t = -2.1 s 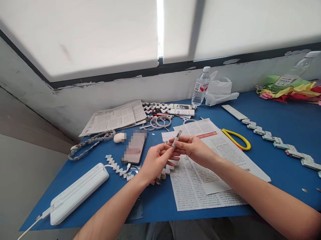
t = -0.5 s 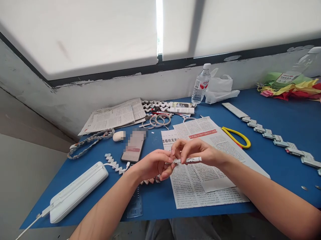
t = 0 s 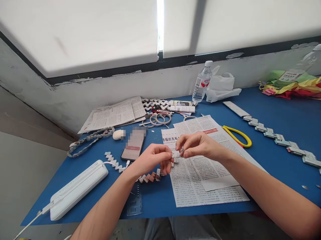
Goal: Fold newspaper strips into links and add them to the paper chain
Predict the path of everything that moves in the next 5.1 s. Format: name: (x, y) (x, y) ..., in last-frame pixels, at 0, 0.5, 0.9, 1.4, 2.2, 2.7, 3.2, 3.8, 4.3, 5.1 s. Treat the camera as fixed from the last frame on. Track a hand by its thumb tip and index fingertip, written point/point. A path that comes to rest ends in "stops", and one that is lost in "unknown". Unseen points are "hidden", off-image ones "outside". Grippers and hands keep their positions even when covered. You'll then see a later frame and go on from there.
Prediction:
folded newspaper strip link: (176, 154) (176, 147) (177, 148) (176, 146) (175, 147) (176, 146) (171, 145) (174, 145) (173, 146) (173, 149)
left hand: (176, 156)/(174, 164) (172, 152)/(179, 149) (176, 154)/(179, 148) (171, 151)/(176, 145) (172, 149)/(177, 145) (176, 146)/(182, 148) (171, 142)/(175, 145) (175, 145)/(178, 147) (173, 143)/(179, 146) (174, 146)/(176, 148)
right hand: (182, 159)/(182, 157) (179, 148)/(177, 150) (181, 147)/(179, 150) (180, 148)/(175, 147) (179, 149)/(179, 153) (179, 147)/(181, 151) (174, 149)/(171, 145) (175, 148)/(172, 146) (177, 147)/(171, 146) (178, 148)/(174, 149)

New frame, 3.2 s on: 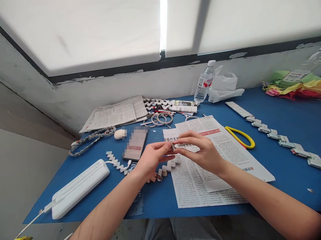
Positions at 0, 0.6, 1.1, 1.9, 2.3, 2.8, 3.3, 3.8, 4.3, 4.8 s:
folded newspaper strip link: (173, 145) (176, 146) (176, 147) (176, 149) (175, 145) (174, 143) (181, 149) stops
zigzag newspaper chain with orange links: (149, 179) (149, 179) (149, 179) (149, 179) (149, 179) (149, 179) (132, 174) (135, 171) (136, 170) (133, 169)
left hand: (173, 142)/(178, 146) (177, 145)/(181, 147) (176, 143)/(182, 146) (176, 146)/(178, 148) (175, 143)/(174, 144) (172, 145)/(174, 142) (180, 170)/(175, 161) (177, 150)/(180, 158) (181, 150)/(180, 155) (180, 151)/(178, 149)
right hand: (177, 149)/(174, 145) (178, 148)/(174, 146) (180, 147)/(174, 146) (180, 148)/(176, 149) (179, 147)/(176, 141) (177, 146)/(173, 141) (183, 151)/(183, 152) (178, 150)/(175, 153) (179, 150)/(182, 152) (185, 149)/(176, 148)

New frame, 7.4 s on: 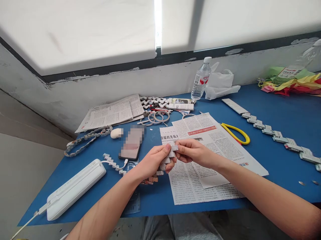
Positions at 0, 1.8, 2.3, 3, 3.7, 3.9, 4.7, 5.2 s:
left hand: (174, 144)/(174, 162) (171, 140)/(173, 156) (171, 140)/(172, 155) (164, 137)/(165, 141) (169, 139)/(170, 138) (170, 140)/(171, 139) (173, 141)/(175, 140) (174, 142)/(177, 140)

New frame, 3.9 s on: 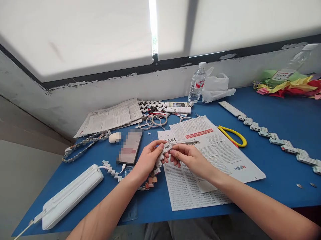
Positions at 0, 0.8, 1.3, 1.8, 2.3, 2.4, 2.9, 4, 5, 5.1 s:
folded newspaper strip link: (170, 151) (170, 153) (171, 152) (175, 153) (177, 156) (177, 155) (175, 153) (171, 151) (170, 148) (170, 148)
zigzag newspaper chain with orange links: (148, 185) (148, 186) (148, 186) (130, 177) (130, 174) (130, 174) (130, 173) (126, 174) (148, 178) (148, 178)
left hand: (167, 144)/(169, 144) (170, 145)/(172, 145) (171, 147)/(174, 144) (169, 157)/(173, 153) (170, 160)/(178, 157) (169, 160)/(177, 157) (171, 158)/(175, 155) (173, 151)/(170, 152) (163, 144)/(162, 146) (163, 144)/(163, 147)
right hand: (169, 151)/(168, 157) (170, 154)/(173, 161) (171, 152)/(174, 160) (179, 154)/(171, 152) (181, 156)/(170, 154) (181, 156)/(170, 153) (180, 155)/(169, 152) (175, 154)/(170, 152) (173, 152)/(171, 153) (173, 152)/(171, 154)

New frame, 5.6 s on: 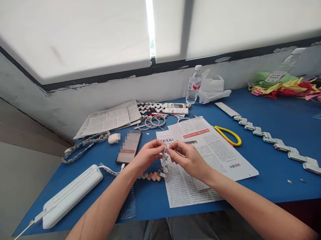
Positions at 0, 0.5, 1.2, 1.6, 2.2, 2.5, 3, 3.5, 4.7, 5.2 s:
zigzag newspaper chain with orange links: (148, 176) (149, 177) (148, 179) (147, 179) (146, 181) (146, 183) (148, 183) (148, 183) (126, 181) (125, 181)
left hand: (168, 146)/(166, 149) (169, 147)/(164, 150) (170, 152)/(168, 148) (170, 152)/(168, 148) (167, 148)/(166, 144) (168, 148)/(169, 145) (171, 150)/(168, 146) (171, 150)/(169, 147) (168, 154)/(172, 153) (168, 154)/(172, 153)
right hand: (168, 150)/(169, 155) (169, 149)/(171, 152) (170, 150)/(171, 153) (171, 150)/(171, 154) (175, 157)/(169, 151) (173, 155)/(172, 156) (170, 149)/(172, 152) (170, 150)/(170, 150) (176, 151)/(173, 152) (177, 153)/(174, 153)

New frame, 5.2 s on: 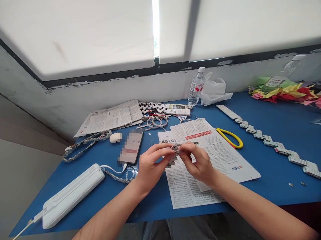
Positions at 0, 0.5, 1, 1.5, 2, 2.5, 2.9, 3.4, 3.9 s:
zigzag newspaper chain with orange links: (129, 181) (130, 179) (131, 175) (154, 172) (152, 175) (153, 177) (150, 180) (149, 187) (150, 188)
left hand: (172, 155)/(177, 153) (175, 158)/(178, 158) (173, 151)/(171, 152) (173, 149)/(169, 150) (174, 149)/(170, 151) (174, 151)/(172, 151) (173, 151)/(174, 148) (175, 154)/(171, 142) (176, 157)/(173, 150)
right hand: (181, 153)/(178, 153) (182, 154)/(179, 154) (176, 151)/(176, 151) (175, 152)/(173, 154) (174, 153)/(176, 155) (173, 153)/(176, 156) (174, 151)/(175, 151) (177, 156)/(176, 153) (175, 154)/(174, 152)

